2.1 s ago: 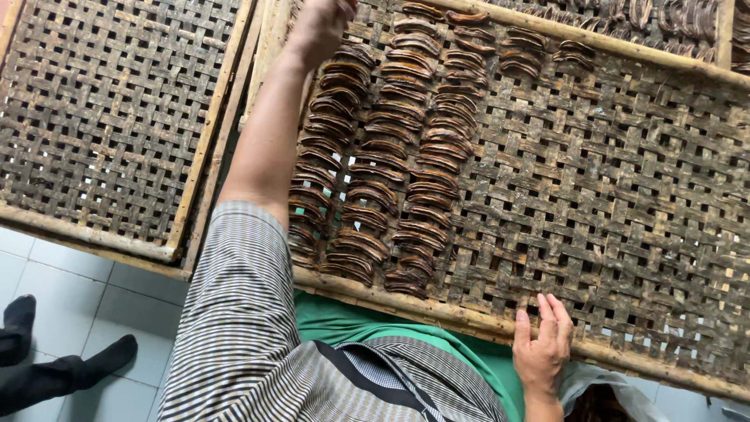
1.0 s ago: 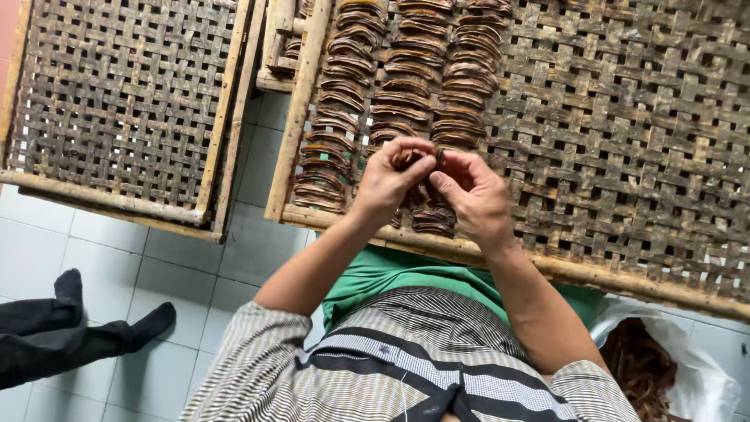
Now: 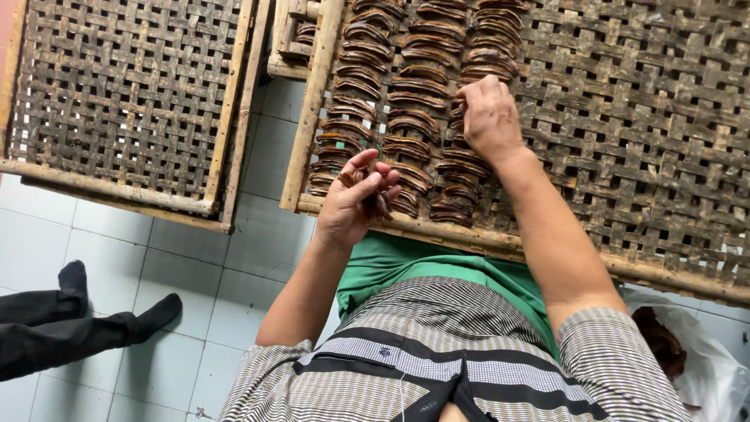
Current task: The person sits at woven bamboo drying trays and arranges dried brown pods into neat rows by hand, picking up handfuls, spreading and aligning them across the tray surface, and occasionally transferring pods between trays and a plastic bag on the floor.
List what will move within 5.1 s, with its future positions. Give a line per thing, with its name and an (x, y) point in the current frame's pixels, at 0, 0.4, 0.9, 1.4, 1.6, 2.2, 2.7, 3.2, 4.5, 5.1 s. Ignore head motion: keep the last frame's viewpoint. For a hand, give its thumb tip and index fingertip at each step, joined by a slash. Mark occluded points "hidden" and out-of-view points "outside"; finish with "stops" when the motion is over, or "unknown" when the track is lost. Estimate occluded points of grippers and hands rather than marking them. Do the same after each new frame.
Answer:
bunch of dried brown pods: (370, 192) (378, 194) (432, 155) (363, 151) (337, 149) (457, 191) (373, 100) (428, 121) (422, 136) (409, 108)
bunch of dried brown pods: (465, 103) (463, 109) (487, 150) (497, 187) (561, 147) (513, 181) (524, 131) (468, 143) (456, 159) (481, 145)
left hand: (375, 177)/(373, 154) (387, 178)/(385, 158) (459, 147)/(468, 116) (388, 135)/(406, 125) (340, 120)/(342, 113) (454, 156)/(471, 159) (393, 86)/(379, 66) (425, 108)/(432, 101) (420, 127)/(429, 122) (414, 101)/(420, 87)
right hand: (471, 101)/(461, 93) (473, 105)/(462, 99) (478, 140)/(471, 132) (483, 158)/(476, 154) (555, 116)/(547, 113) (515, 154)/(509, 152) (498, 126)/(509, 114) (475, 136)/(465, 129) (457, 163)/(451, 151) (458, 145)/(461, 136)

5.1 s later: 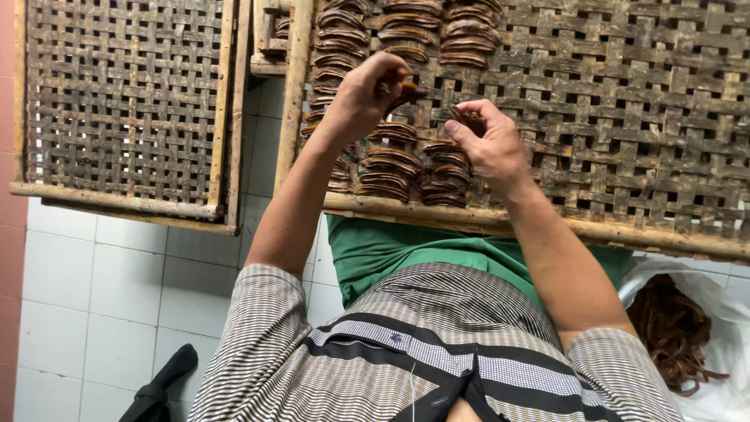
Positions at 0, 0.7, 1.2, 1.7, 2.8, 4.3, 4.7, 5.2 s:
bunch of dried brown pods: (396, 91) (395, 129) (402, 115) (415, 131) (332, 106) (648, 312) hidden hidden
bunch of dried brown pods: (468, 121) (457, 109) (447, 136) (440, 156) (402, 127) hidden hidden hidden
left hand: (400, 84)/(405, 69) (411, 122)/(406, 98) (408, 121)/(411, 98) (405, 130)/(423, 114) (331, 81)/(315, 53) (603, 303)/(632, 243) (564, 256)/(573, 221) (431, 134)/(431, 110)
right hand: (449, 124)/(453, 115) (442, 97)/(455, 89) (458, 138)/(448, 124) (452, 160)/(441, 146) (391, 134)/(398, 118) (666, 306)/(654, 281) (634, 302)/(676, 312) (580, 348)/(596, 342)

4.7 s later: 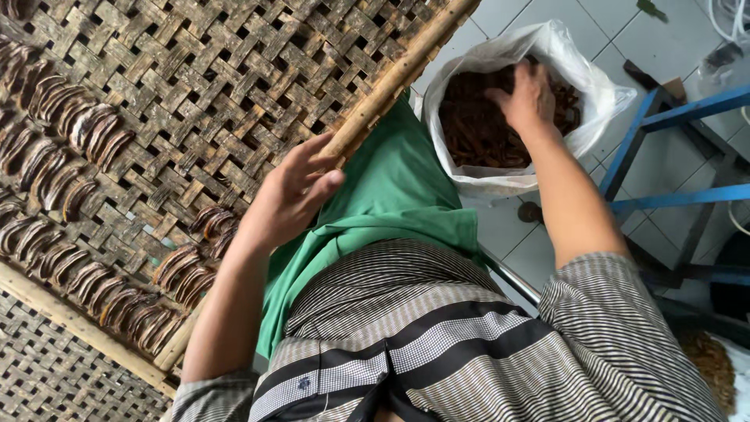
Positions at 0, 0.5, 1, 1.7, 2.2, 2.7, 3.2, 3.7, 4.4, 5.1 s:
bunch of dried brown pods: (178, 265) (178, 265) (178, 265) (156, 259) (174, 244) (151, 273) (209, 259) (216, 254) (208, 267) (143, 296)
bunch of dried brown pods: (213, 223) (213, 223) (213, 223) (198, 217) (188, 192) (177, 163) (205, 215) (230, 227) (227, 198) (205, 209)
left hand: (335, 177)/(327, 137) (160, 217)/(147, 196) (160, 240)/(146, 227) (154, 265)/(142, 264) (173, 248)/(162, 238) (164, 276)/(164, 270) (203, 264)/(196, 257) (208, 266)/(195, 247) (207, 273)/(193, 265) (151, 287)/(144, 282)
right hand: (488, 93)/(517, 64) (498, 165)/(505, 146) (507, 146)/(498, 138) (221, 201)/(198, 193) (192, 165)/(188, 158) (194, 165)/(197, 148) (224, 192)/(217, 188) (251, 203)/(233, 204) (248, 188)/(235, 182) (221, 188)/(212, 181)

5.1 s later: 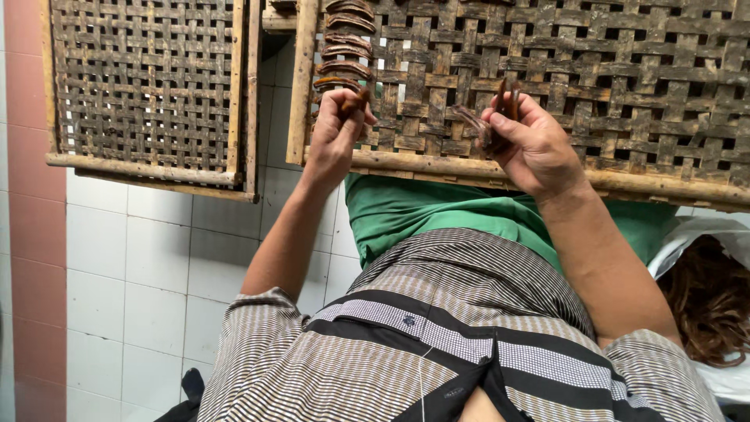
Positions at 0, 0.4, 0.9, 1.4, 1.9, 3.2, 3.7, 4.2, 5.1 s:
bunch of dried brown pods: (352, 108) (424, 116) (403, 90) outside outside outside (423, 97) (416, 86) outside
bunch of dried brown pods: (497, 120) (471, 110) (460, 124) (569, 161) (583, 164) (578, 141) (490, 110) (517, 86) (695, 138)
left hand: (361, 109)/(361, 100) (431, 103)/(433, 82) (399, 73)/(395, 65) outside outside outside (447, 81)/(440, 68) (404, 54)/(436, 41) outside
right hand: (500, 114)/(499, 103) (458, 114)/(463, 99) (441, 133)/(448, 110) (571, 159)/(564, 141) (593, 167)/(576, 148) (572, 153)/(560, 133) (493, 89)/(496, 82) (477, 93)/(493, 84) (678, 136)/(700, 119)

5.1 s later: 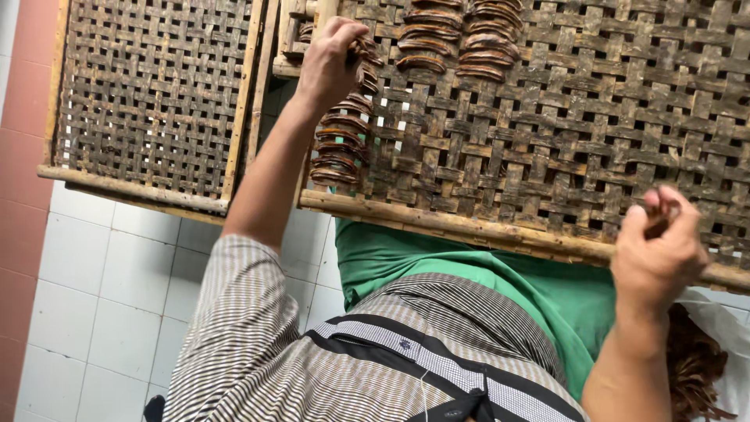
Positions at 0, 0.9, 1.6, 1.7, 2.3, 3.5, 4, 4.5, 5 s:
bunch of dried brown pods: (361, 52) (357, 72) (374, 96) (370, 92) (366, 118) (364, 120) (349, 151) (359, 136) (367, 141)
bunch of dried brown pods: (657, 218) (586, 215) (465, 104) (433, 75) (418, 55) (424, 71) (426, 50) (425, 24) (433, 2)
left hand: (366, 48)/(367, 28) (355, 76)/(358, 59) (366, 81)/(376, 74) (359, 81)/(372, 73) (357, 109)/(374, 84) (379, 111)/(369, 96) (359, 141)/(349, 124) (357, 115)/(358, 106) (358, 134)/(372, 116)
right hand: (644, 214)/(662, 202) (570, 205)/(589, 198) (463, 107)/(462, 94) (443, 74)/(432, 62) (436, 50)/(428, 45) (424, 83)/(424, 65) (439, 61)/(440, 43) (437, 15)/(432, 13) (446, 1)/outside

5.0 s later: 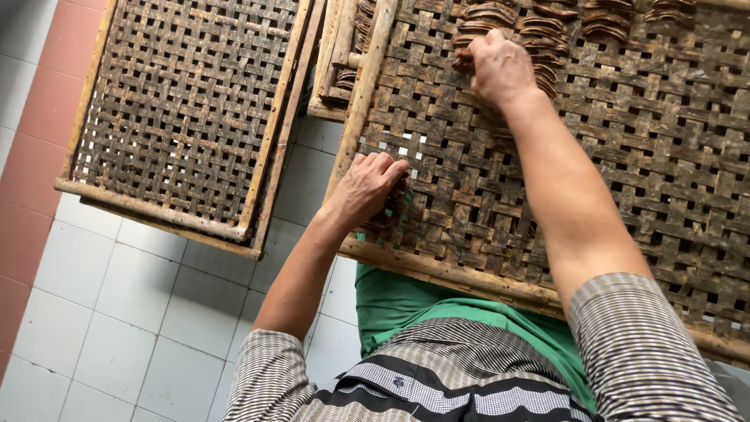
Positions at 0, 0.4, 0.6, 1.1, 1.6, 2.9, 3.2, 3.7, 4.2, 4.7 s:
bunch of dried brown pods: (396, 188) (362, 152) (360, 148) (425, 162) (486, 35) (486, 29) (483, 42) (477, 57) (483, 57) (608, 259)
bunch of dried brown pods: (468, 61) (468, 64) (459, 90) (518, 122) (504, 138) (574, 269) (570, 268) (566, 262) (572, 238) (646, 290)
left hand: (388, 180)/(404, 164) (376, 158)/(371, 137) (372, 143)/(357, 125) (449, 163)/(434, 137) (484, 29)/(491, 6) (477, 45)/(498, 8) (481, 55)/(501, 15) (470, 72)/(498, 26) (487, 75)/(497, 29) (636, 267)/(646, 249)
right hand: (480, 61)/(478, 48) (467, 82)/(473, 49) (455, 110)/(459, 89) (522, 130)/(518, 107) (511, 138)/(509, 120) (569, 270)/(568, 246) (567, 267)/(566, 242) (563, 260)/(561, 238) (577, 233)/(570, 212) (633, 290)/(651, 268)

